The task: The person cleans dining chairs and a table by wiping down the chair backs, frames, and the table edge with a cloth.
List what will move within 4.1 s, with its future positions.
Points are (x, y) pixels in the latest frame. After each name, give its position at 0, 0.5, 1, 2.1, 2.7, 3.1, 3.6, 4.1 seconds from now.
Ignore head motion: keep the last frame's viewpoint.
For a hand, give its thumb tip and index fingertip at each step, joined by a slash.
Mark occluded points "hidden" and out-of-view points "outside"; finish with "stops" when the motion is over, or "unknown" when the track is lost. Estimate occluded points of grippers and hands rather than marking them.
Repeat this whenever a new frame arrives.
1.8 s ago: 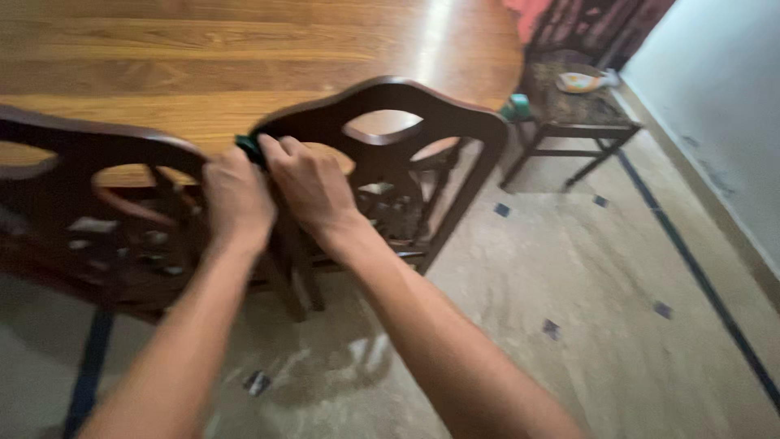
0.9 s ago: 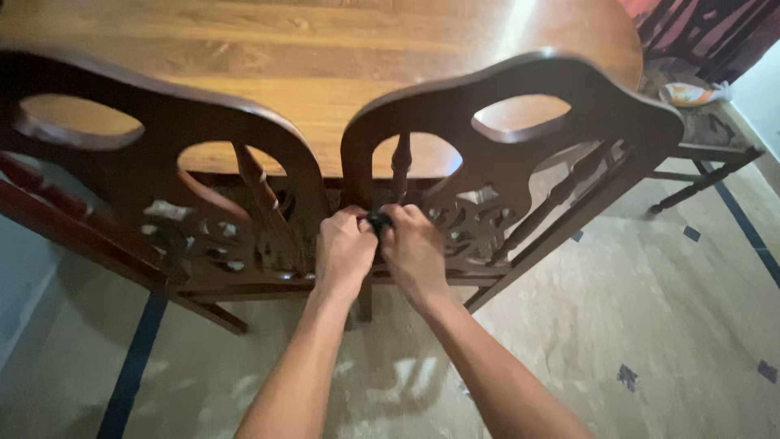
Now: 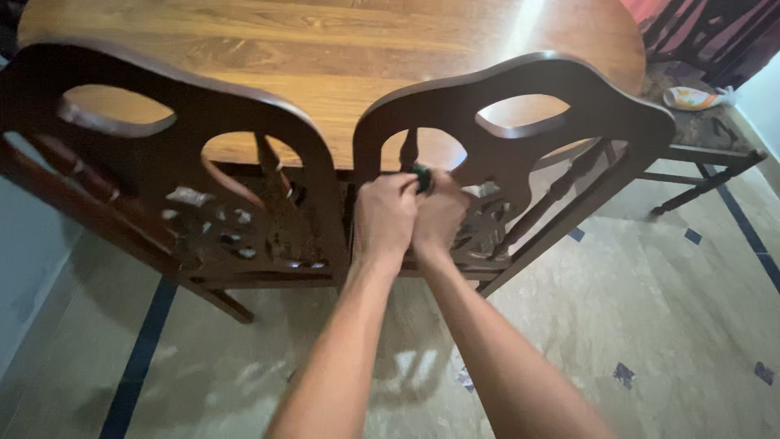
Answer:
dark green cloth: (422, 178) (413, 199) (411, 253) (369, 268) (397, 275) (381, 297) (382, 281) (384, 283)
left hand: (411, 186)/(418, 184) (405, 189)/(405, 185) (404, 261)/(412, 239) (351, 304)/(357, 269) (346, 311)/(353, 277) (358, 295)/(363, 280) (366, 310)/(366, 284) (359, 303)/(370, 276)
right hand: (415, 175)/(421, 165) (408, 202)/(409, 192) (419, 262)/(423, 247) (380, 281)/(379, 272) (399, 291)/(397, 279) (397, 288)/(394, 275) (403, 291)/(406, 284) (392, 293)/(393, 281)

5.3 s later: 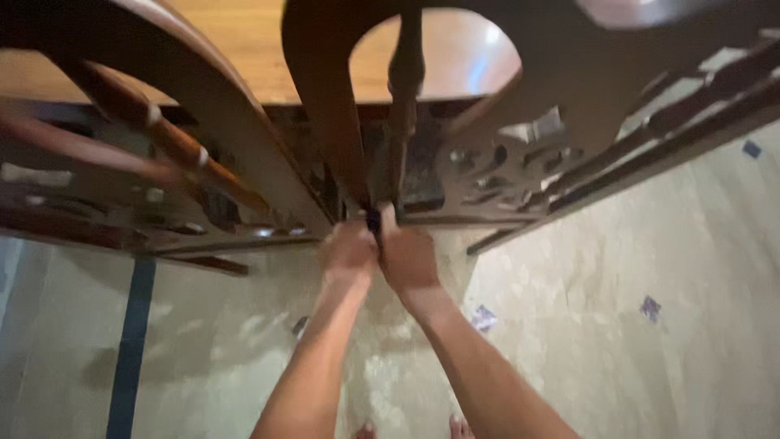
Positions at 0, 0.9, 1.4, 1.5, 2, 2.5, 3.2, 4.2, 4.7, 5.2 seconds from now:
dark green cloth: (374, 222) (375, 217) (381, 231) (387, 228) (393, 222) (440, 224) (450, 221) (432, 221) (450, 212) (437, 207)
left hand: (369, 230)/(364, 224) (367, 247)/(371, 245) (373, 247)/(372, 232) (369, 241)/(370, 231) (391, 241)/(389, 217) (395, 243)/(395, 229) (411, 254)/(412, 212) (422, 237)/(421, 220) (425, 217)/(421, 205) (427, 224)/(432, 211)
right hand: (384, 239)/(389, 217) (382, 238)/(383, 238) (393, 240)/(389, 231) (401, 241)/(395, 228) (409, 231)/(410, 224) (442, 234)/(442, 226) (457, 245)/(451, 223) (437, 233)/(437, 234) (457, 230)/(453, 224) (445, 214)/(455, 212)

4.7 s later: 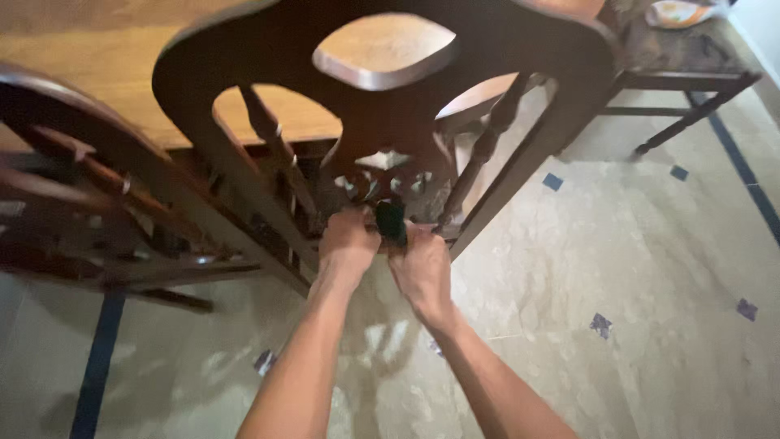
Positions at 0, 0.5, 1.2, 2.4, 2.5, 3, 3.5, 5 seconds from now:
dark green cloth: (390, 219) (384, 217) (388, 145) (366, 188) (366, 184) (370, 203) (394, 172) (414, 232)
left hand: (373, 227)/(371, 217) (369, 231)/(376, 220) (377, 174)/(355, 175) (354, 217)/(353, 201) (360, 220)/(355, 208) (358, 222)/(352, 204) (379, 202)/(367, 194) (405, 253)/(387, 234)
right hand: (396, 235)/(394, 230) (392, 223)/(401, 221) (381, 155)/(411, 138) (389, 213)/(384, 197) (377, 214)/(380, 204) (381, 222)/(385, 226) (396, 169)/(420, 168) (419, 258)/(425, 253)

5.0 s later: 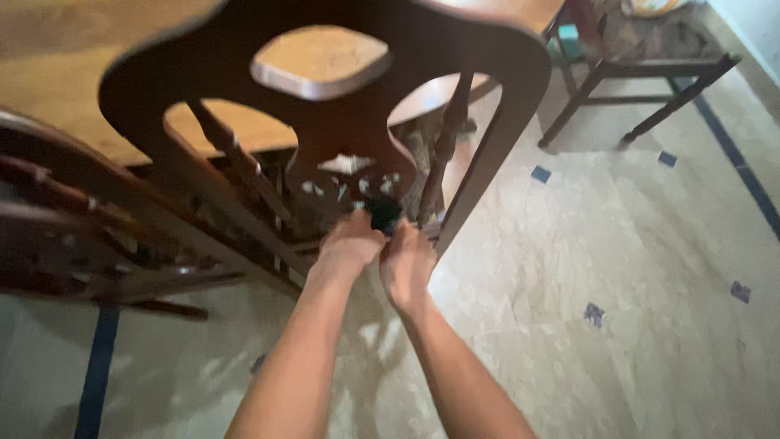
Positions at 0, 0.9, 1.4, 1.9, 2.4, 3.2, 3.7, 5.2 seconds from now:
dark green cloth: (384, 216) (394, 228) (372, 232) (380, 232) (332, 242) (315, 231) (379, 224) (496, 128)
left hand: (377, 237)/(361, 221) (380, 250)/(384, 244) (356, 246)/(356, 235) (346, 255)/(345, 248) (317, 257)/(315, 252) (311, 234)/(303, 243) (380, 224)/(362, 225) (470, 152)/(457, 136)
right hand: (390, 240)/(395, 235) (412, 218)/(402, 219) (385, 220)/(386, 228) (386, 226)/(392, 218) (340, 239)/(337, 244) (323, 228)/(318, 240) (390, 217)/(392, 228) (516, 91)/(511, 92)

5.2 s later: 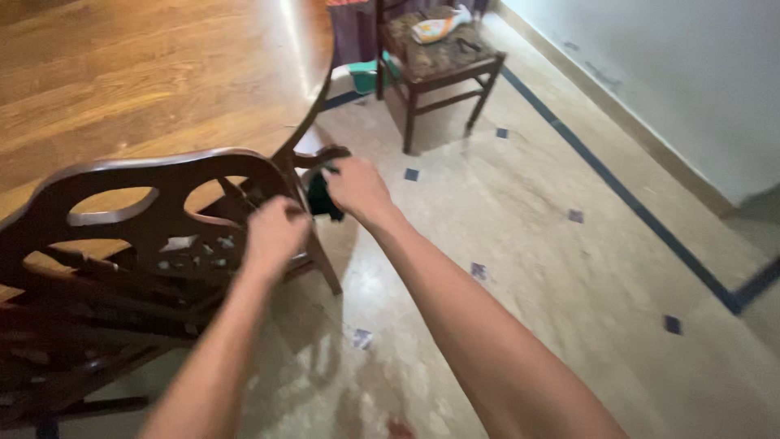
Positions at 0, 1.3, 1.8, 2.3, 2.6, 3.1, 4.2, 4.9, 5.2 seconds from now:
dark green cloth: (323, 195) (292, 50) (319, 30) (339, 20) (311, 36) (313, 14) outside (331, 9) (333, 31)
left hand: (305, 217)/(298, 206) (272, 20)/(276, 24) outside outside outside outside outside (324, 7)/(325, 10) (327, 33)/(321, 34)
right hand: (325, 172)/(328, 169) outside outside (363, 29)/(352, 18) (358, 26)/(354, 22) (361, 2)/outside outside outside/(337, 3) (329, 25)/(336, 26)

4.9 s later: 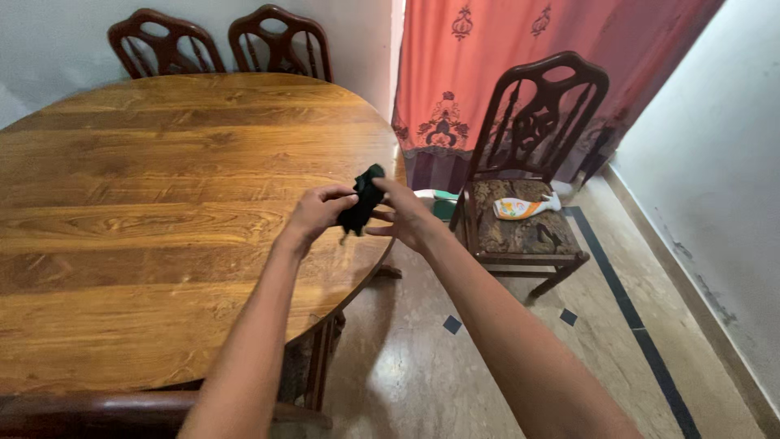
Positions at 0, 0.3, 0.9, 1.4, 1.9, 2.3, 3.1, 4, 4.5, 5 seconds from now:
dark green cloth: (362, 201) (365, 212) (400, 257) (375, 267) (385, 250) (382, 249) (405, 225) (417, 218) (409, 225) (410, 209)
left hand: (354, 201)/(358, 199) (358, 214)/(354, 210) (376, 252)/(375, 239) (367, 243)/(372, 232) (367, 254)/(375, 235) (370, 250)/(374, 230) (393, 211)/(390, 198) (399, 196)/(400, 185) (397, 202)/(399, 187) (396, 202)/(398, 187)
right hand: (376, 186)/(371, 194) (361, 209)/(371, 207) (384, 269)/(400, 259) (370, 274)/(381, 273) (384, 247)/(386, 249) (375, 250)/(397, 245) (401, 226)/(414, 227) (406, 226)/(426, 215) (411, 226)/(417, 221) (412, 207)/(415, 203)

